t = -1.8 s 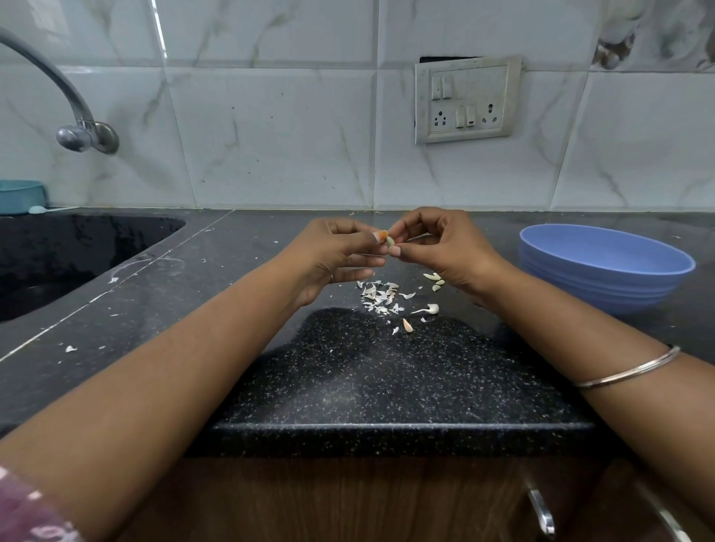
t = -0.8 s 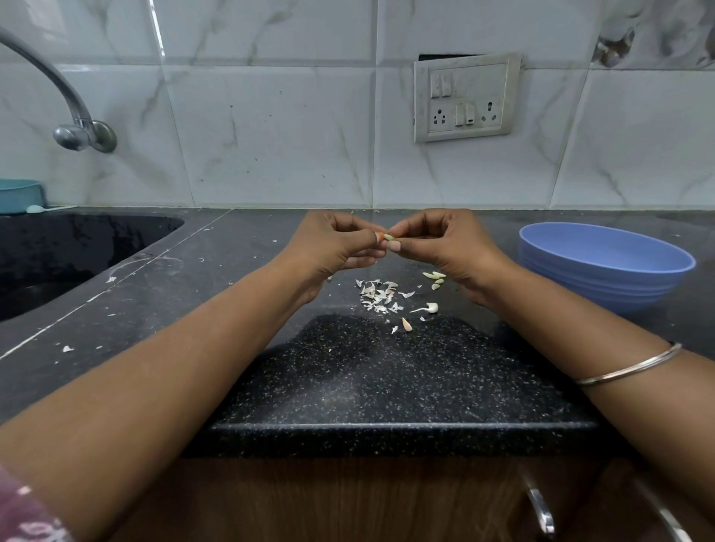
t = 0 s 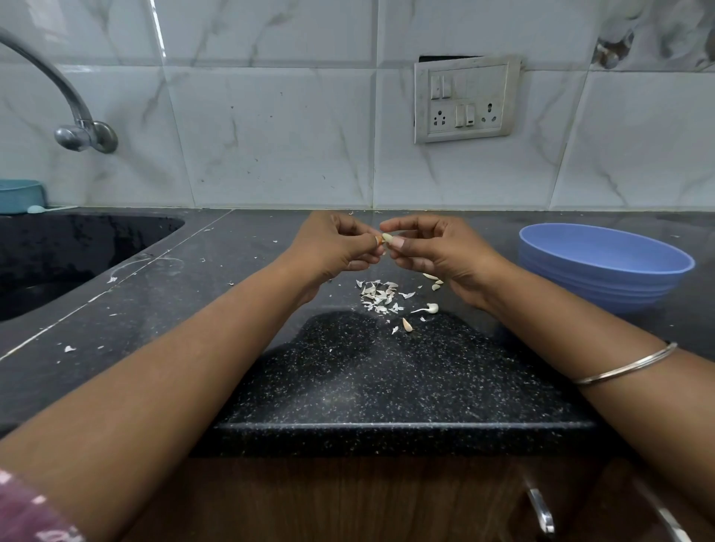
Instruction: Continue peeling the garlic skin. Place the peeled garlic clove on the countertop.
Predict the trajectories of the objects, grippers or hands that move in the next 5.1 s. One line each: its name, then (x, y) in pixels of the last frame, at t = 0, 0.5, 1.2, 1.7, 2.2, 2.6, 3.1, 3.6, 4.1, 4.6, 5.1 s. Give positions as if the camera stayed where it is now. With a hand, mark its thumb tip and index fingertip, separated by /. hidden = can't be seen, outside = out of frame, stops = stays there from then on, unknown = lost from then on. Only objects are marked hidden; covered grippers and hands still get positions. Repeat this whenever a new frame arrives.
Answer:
small pale garlic clove: (387, 238) (386, 243) (389, 241) (392, 244) (386, 253) (386, 245) (391, 242) (430, 270) (437, 276) (437, 276) hidden
left hand: (378, 244)/(381, 244) (382, 250)/(385, 255) (381, 261)/(368, 244) (393, 254)/(394, 248) (387, 260)/(379, 258) (380, 250)/(377, 245) (383, 251)/(377, 255) (366, 255)/(377, 257) (371, 260)/(381, 254) (375, 260)/(384, 253) (377, 260)/(386, 255)
right hand: (391, 244)/(384, 231) (389, 242)/(388, 237) (393, 241)/(392, 236) (389, 245)/(394, 241) (387, 255)/(386, 247) (393, 252)/(392, 240) (399, 245)/(401, 236) (435, 266)/(430, 264) (451, 274)/(431, 272) (432, 257)/(422, 253) (408, 302)/(393, 295)

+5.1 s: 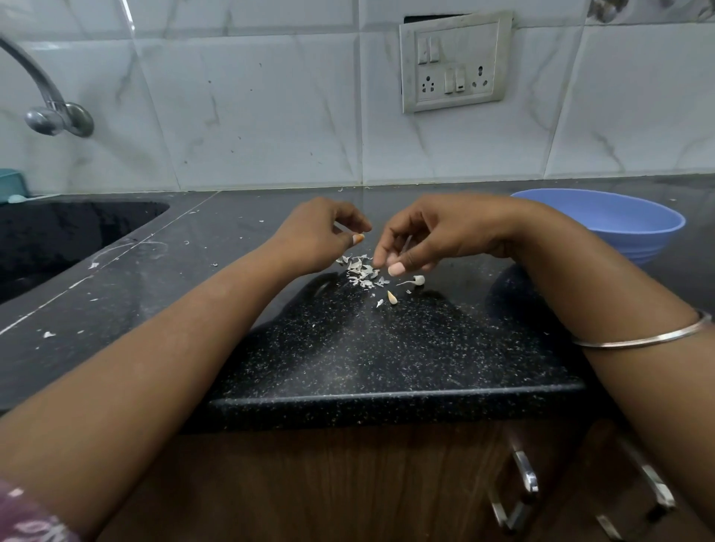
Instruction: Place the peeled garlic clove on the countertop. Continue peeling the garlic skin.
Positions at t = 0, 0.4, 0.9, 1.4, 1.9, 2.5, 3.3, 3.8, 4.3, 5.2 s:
tan-skinned garlic clove: (392, 297) (390, 296) (376, 259) (371, 232) (371, 229) (372, 226) (367, 214) (355, 204) (361, 212) (366, 211)
left hand: (362, 234)/(371, 229) (363, 236)/(372, 231) (363, 226)/(370, 226) (368, 237)/(366, 232) (367, 238)/(364, 233) (369, 231)/(368, 225) (365, 218)/(367, 210) (353, 211)/(355, 201) (358, 216)/(357, 209) (363, 210)/(366, 218)
right hand: (392, 274)/(377, 268) (391, 302)/(375, 296) (377, 264)/(373, 260) (374, 234)/(378, 222) (377, 228)/(381, 213) (377, 226)/(390, 203) (373, 229)/(381, 209) (369, 231)/(367, 232) (368, 225)/(369, 216) (370, 217)/(370, 213)

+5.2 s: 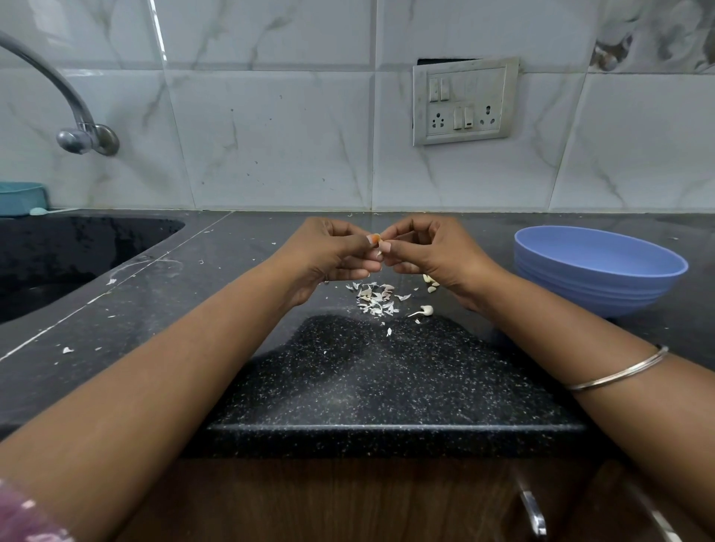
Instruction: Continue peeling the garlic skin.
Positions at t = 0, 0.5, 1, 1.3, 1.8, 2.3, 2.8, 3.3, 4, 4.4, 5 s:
left hand: (376, 241)/(378, 248) (377, 245)/(379, 250) (369, 242)/(374, 249) (364, 235)/(369, 242) (362, 242)/(365, 253) (378, 264)/(370, 258) (381, 257)/(378, 259) (378, 254)/(380, 255) (383, 249)/(385, 249) (388, 253)/(385, 250) (380, 252)/(377, 255)

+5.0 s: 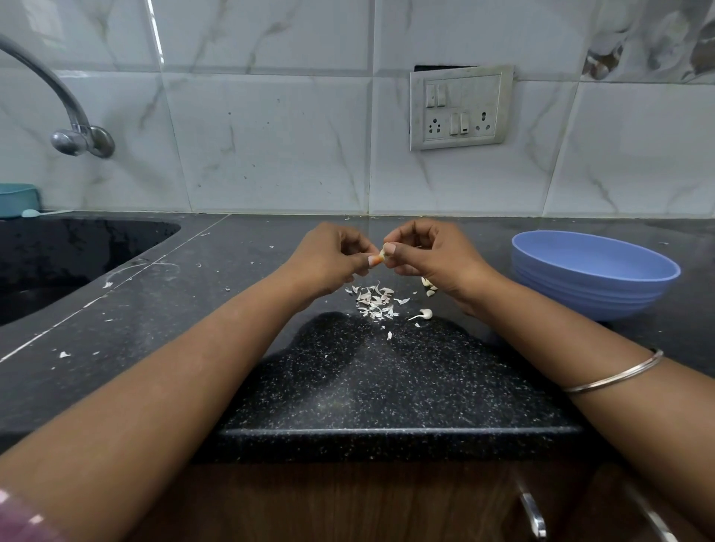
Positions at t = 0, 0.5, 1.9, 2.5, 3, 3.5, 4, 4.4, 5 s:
tan-skinned garlic clove: (383, 253) (383, 248) (392, 239) (381, 244) stops
right hand: (387, 249)/(387, 246) (386, 246)/(383, 243) (395, 230)/(381, 243) (387, 248)/(384, 241) (386, 253)/(389, 245) stops

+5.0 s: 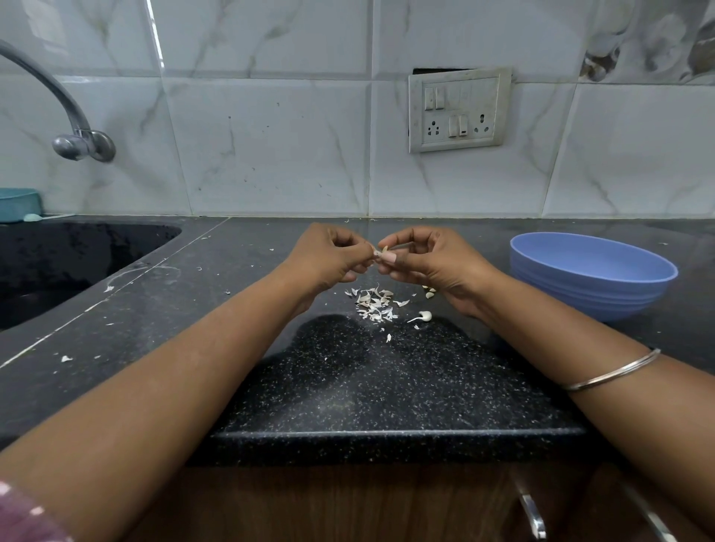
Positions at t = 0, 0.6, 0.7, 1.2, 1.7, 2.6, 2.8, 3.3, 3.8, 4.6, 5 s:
tan-skinned garlic clove: (381, 253) (392, 241) (391, 244) (384, 250) (384, 249) (384, 253) (385, 252) stops
left hand: (371, 248)/(374, 255) (353, 247)/(347, 266) (358, 253)/(345, 269) (375, 250)/(379, 248) (379, 248)/(383, 248) (377, 250)/(383, 249) (377, 250)/(385, 247) (377, 254)/(381, 253) (380, 255)/(382, 256) (382, 255)/(374, 259) (352, 236)/(343, 255)
right hand: (383, 259)/(383, 248) (391, 245)/(389, 236) (390, 248)/(385, 240) (387, 255)/(389, 244) (389, 254)/(388, 246) (387, 254)/(387, 248) (388, 253)/(387, 247) (388, 257)/(387, 249) (389, 253)/(395, 242) stops

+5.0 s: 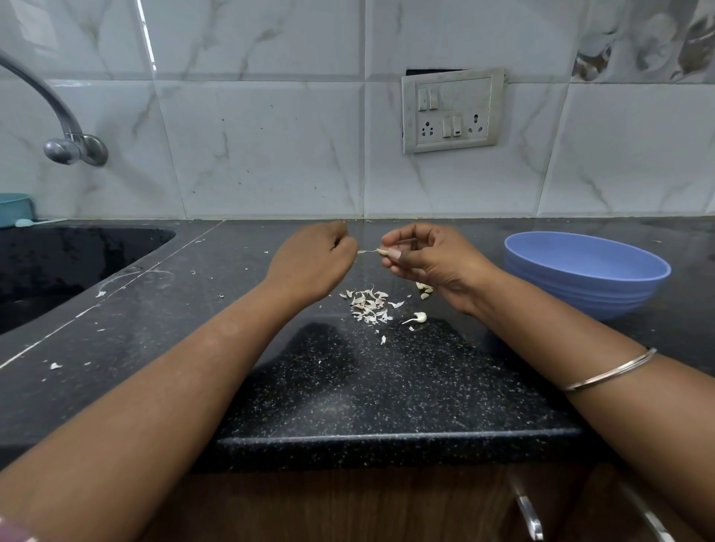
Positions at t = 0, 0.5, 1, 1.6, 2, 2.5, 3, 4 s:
left hand: (346, 237)/(337, 257) (365, 275)/(354, 267) (373, 256)/(370, 257) (374, 250)/(375, 250) (371, 250)/(371, 253) (374, 261)/(373, 263) (359, 256)/(346, 274) (373, 251)/(375, 257)

